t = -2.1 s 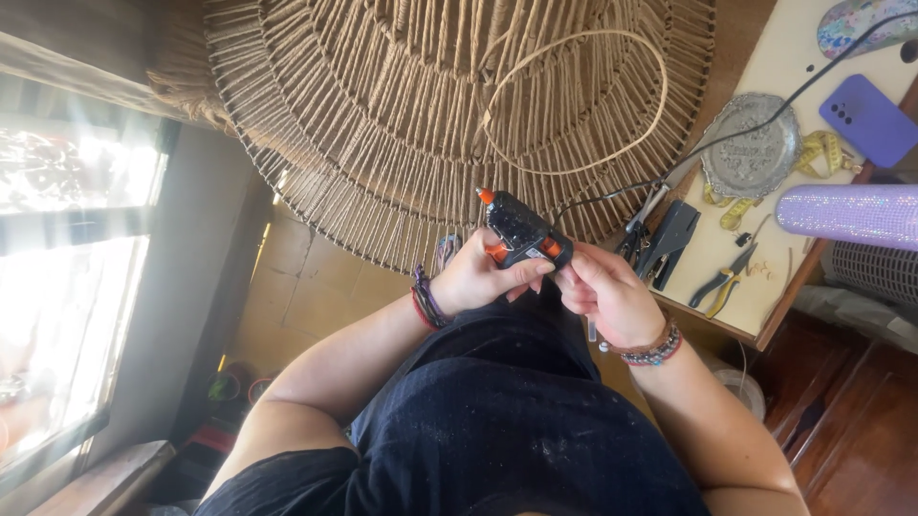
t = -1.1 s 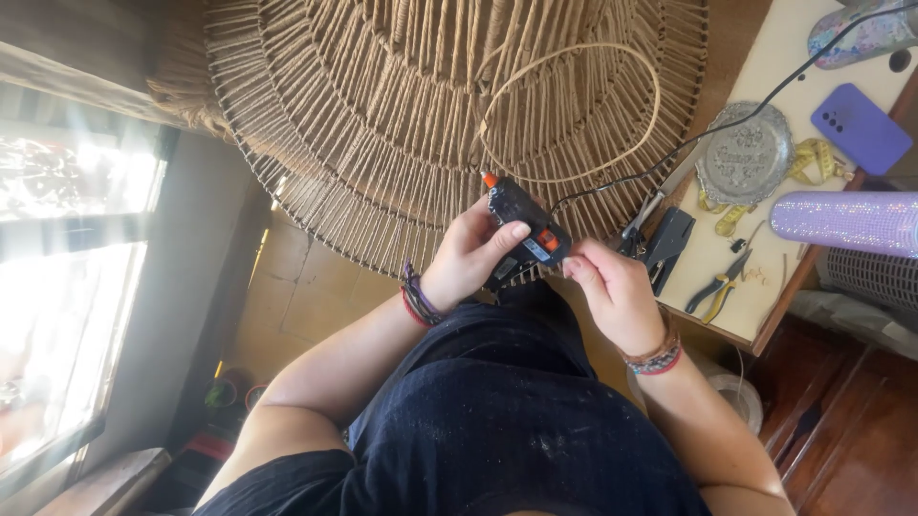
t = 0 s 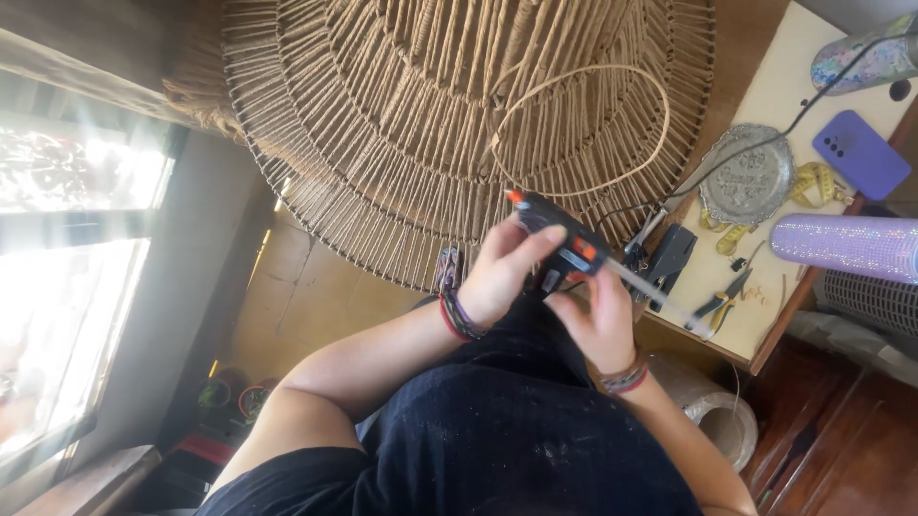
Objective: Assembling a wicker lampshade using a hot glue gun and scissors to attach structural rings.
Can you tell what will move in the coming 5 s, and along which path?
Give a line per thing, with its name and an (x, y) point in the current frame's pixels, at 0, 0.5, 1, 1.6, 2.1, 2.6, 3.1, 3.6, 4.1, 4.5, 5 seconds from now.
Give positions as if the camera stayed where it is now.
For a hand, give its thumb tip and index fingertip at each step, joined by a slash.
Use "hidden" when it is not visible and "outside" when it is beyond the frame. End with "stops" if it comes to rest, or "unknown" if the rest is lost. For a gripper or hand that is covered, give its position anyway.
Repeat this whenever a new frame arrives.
black and orange hot glue gun: (559, 238) (629, 224) (602, 233) (539, 308) (586, 317) (640, 262) (562, 258) (546, 252) stops
tan wicker cord: (667, 122) (667, 122) (662, 140) (636, 202) (616, 247) (594, 330) (539, 321) (548, 322) stops
left hand: (571, 226)/(569, 217) (569, 240)/(520, 146) (523, 181)/(512, 182) (494, 242)/(493, 237) (486, 253)/(485, 237) (479, 254)/(480, 238) stops
right hand: (545, 290)/(564, 257) (614, 244)/(629, 222) (554, 262)/(567, 219) (506, 322)/(496, 305) (582, 336)/(567, 313) (644, 286)/(625, 260) (561, 270)/(563, 255) (548, 264)/(558, 245) (553, 265)/(566, 248) (545, 261)/(561, 241) (549, 268)/(570, 244)

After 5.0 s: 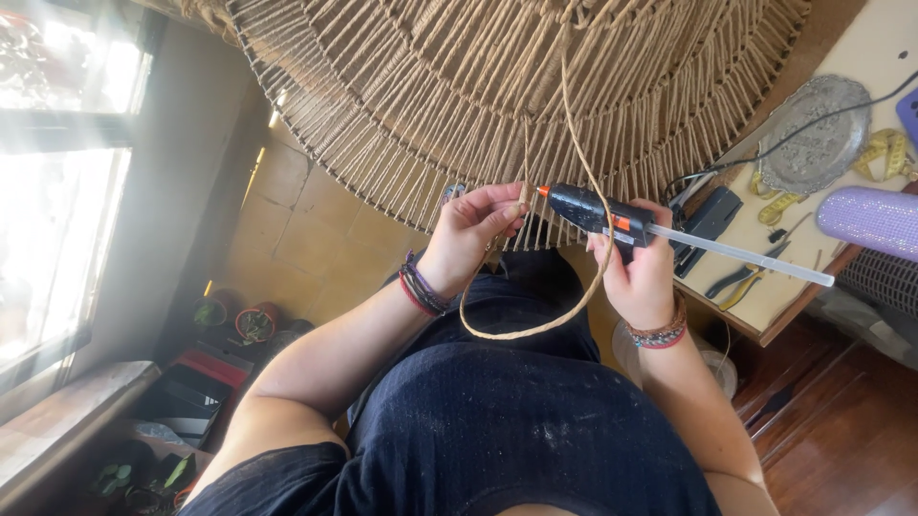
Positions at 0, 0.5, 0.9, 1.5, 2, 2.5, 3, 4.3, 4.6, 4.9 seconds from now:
black and orange hot glue gun: (600, 216) (593, 220) (593, 226) (592, 232) (594, 224) (743, 202) (769, 164) (759, 177) stops
tan wicker cord: (594, 290) (628, 294) (633, 288) (632, 280) (628, 277) (622, 261) (643, 256) (797, 173) stops
left hand: (519, 208)/(522, 189) (518, 210)/(522, 188) (523, 210)/(526, 189) (523, 210)/(526, 188) (525, 206)/(529, 186) (530, 210)/(533, 186) (551, 204)/(551, 183) (555, 197)/(572, 182) (559, 198)/(578, 183) (562, 197)/(579, 186)
right hand: (598, 233)/(627, 208) (598, 234)/(625, 210) (587, 243)/(618, 216) (593, 249)/(628, 221) (595, 245)/(631, 218) (737, 221)/(786, 195) (737, 189)/(795, 147) (575, 250)/(572, 253) stops

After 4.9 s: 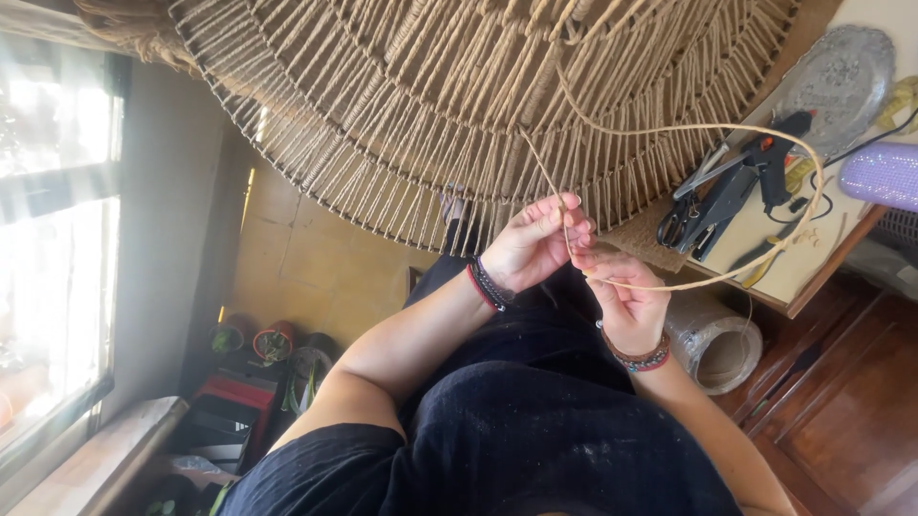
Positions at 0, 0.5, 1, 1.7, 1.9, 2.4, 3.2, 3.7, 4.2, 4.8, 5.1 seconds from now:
tan wicker cord: (818, 166) (824, 175) (819, 178) (777, 208) (787, 207) (797, 189) (812, 116) (741, 109) (692, 147) (670, 157) (662, 149)
left hand: (562, 213)/(579, 200) (559, 213)/(570, 200) (554, 211)/(556, 169) (552, 210)/(532, 247) (547, 201)/(539, 247) (550, 198)/(550, 247) (544, 231)/(554, 217) (554, 146)/(553, 116) outside outside (557, 37)/(560, 46)
right hand: (589, 275)/(585, 275) (588, 274)/(586, 277) (582, 273)/(580, 277) (568, 289)/(557, 290) (572, 290)/(562, 294) (578, 284)/(571, 288) (594, 282)/(583, 284) (586, 277)/(588, 281) (541, 274)/(545, 280) (540, 274)/(541, 273) (570, 260)/(563, 264)

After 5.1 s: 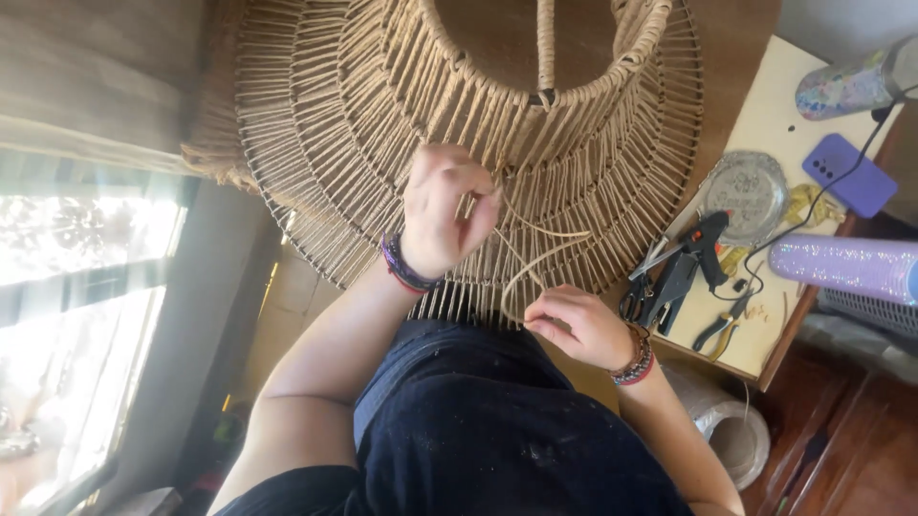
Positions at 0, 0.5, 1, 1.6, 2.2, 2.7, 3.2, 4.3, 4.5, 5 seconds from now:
tan wicker cord: (571, 239) (524, 259) (554, 274) (534, 231) (375, 186) (480, 244) (493, 256) (388, 257) (375, 203) (495, 218)
left hand: (486, 182)/(490, 186) (468, 308)/(469, 309) (457, 254)/(478, 257) (491, 183)/(512, 201) (498, 173)/(497, 182) (470, 249)/(500, 224) (509, 247)/(494, 207) (496, 189)/(490, 192) (495, 181)/(490, 182) (483, 211)/(494, 212)
right hand: (530, 321)/(526, 326) (601, 254)/(586, 267) (600, 209)/(560, 227) (532, 275)/(523, 274) (517, 173)/(516, 167) (512, 163)/(505, 164) (513, 164)/(519, 173) (542, 215)/(533, 212) (512, 210)/(508, 204) (509, 212)/(501, 188)

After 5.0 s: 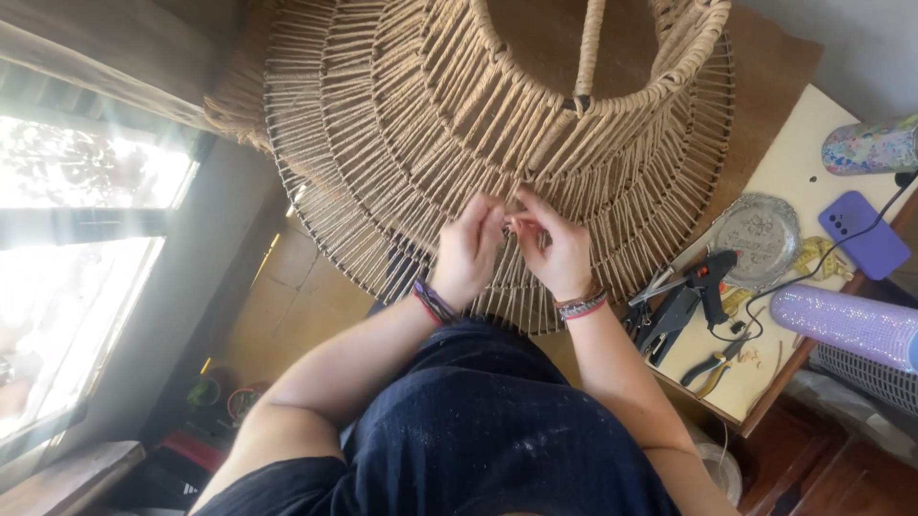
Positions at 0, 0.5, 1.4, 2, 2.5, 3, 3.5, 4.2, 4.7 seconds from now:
tan wicker cord: (508, 222) (510, 241) (510, 328) (508, 364) (497, 364) (491, 381) (492, 383) (476, 372) (500, 356)
left hand: (498, 212)/(508, 216) (487, 230)/(504, 249) (501, 252)/(505, 281) (489, 251)/(490, 270) (500, 264)/(493, 283) (518, 209)/(536, 222) (503, 205)/(525, 217) (510, 245)/(486, 260) (509, 214)/(503, 199)
right hand: (522, 219)/(518, 192) (529, 254)/(522, 265) (530, 265)/(518, 260) (529, 245)/(526, 258) (529, 234)/(517, 252) (524, 241)/(514, 256) (520, 245)/(507, 261) (519, 206)/(509, 213) (523, 221)/(523, 224)

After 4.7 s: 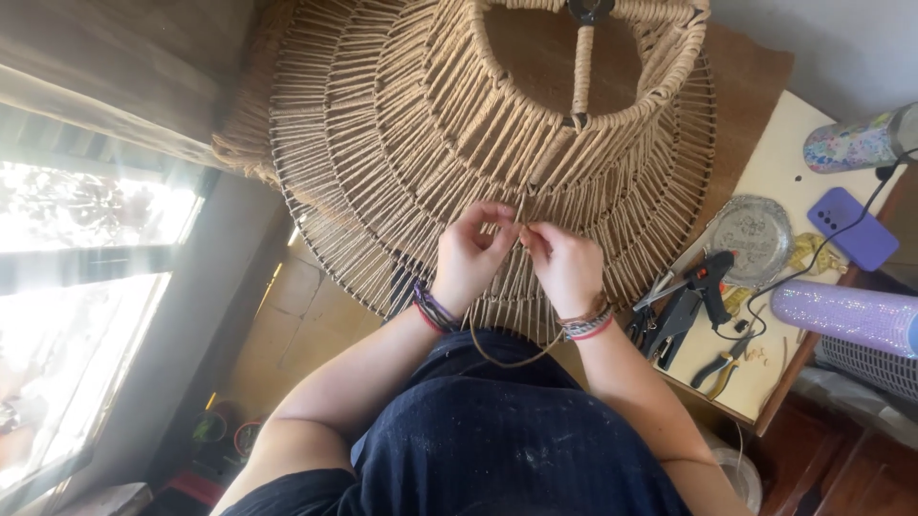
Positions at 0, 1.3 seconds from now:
tan wicker cord: (514, 364) (511, 318)
left hand: (514, 225)/(507, 211) (531, 217)/(512, 238)
right hand: (527, 232)/(526, 235) (634, 137)/(633, 136)

